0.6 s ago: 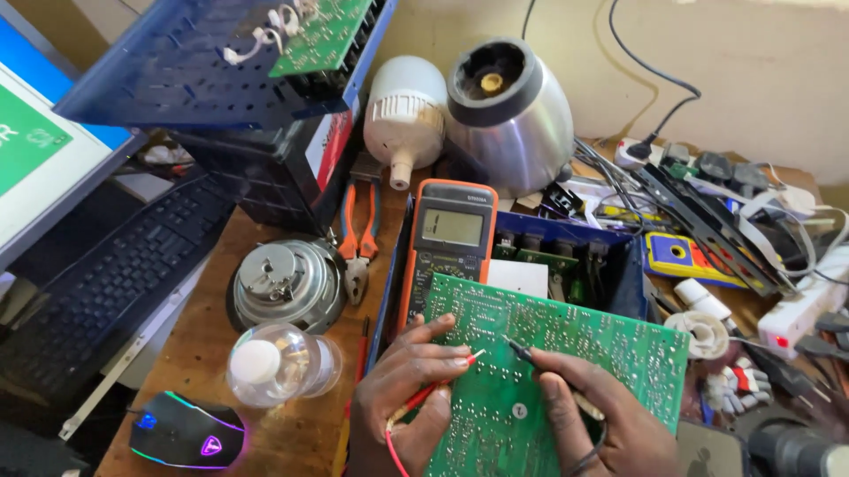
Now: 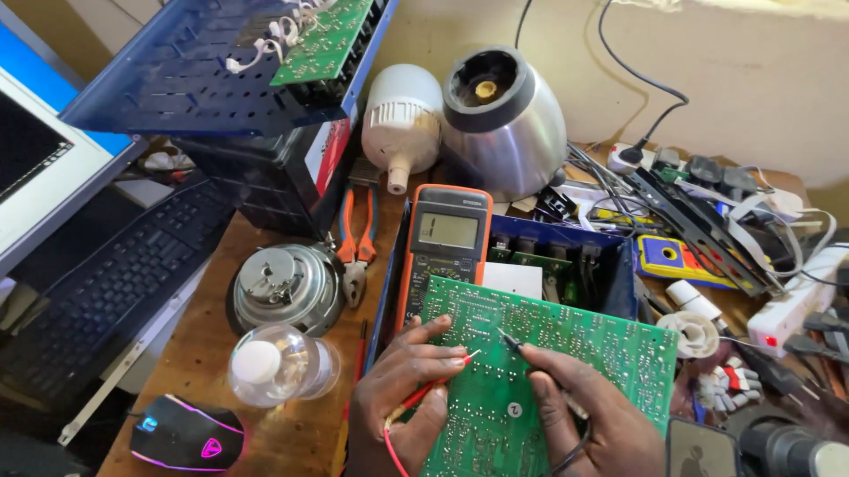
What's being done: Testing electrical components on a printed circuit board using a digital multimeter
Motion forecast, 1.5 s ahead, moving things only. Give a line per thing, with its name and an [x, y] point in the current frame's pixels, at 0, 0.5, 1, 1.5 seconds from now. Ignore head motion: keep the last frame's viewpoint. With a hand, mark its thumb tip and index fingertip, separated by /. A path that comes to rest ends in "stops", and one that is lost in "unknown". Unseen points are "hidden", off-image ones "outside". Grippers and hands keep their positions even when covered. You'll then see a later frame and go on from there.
black multimeter probe: [541, 368] [537, 375] [536, 370] [546, 387]
right hand: [538, 377]/[526, 349] [535, 382]/[521, 356] [533, 380]/[520, 349] [546, 393]/[530, 378]

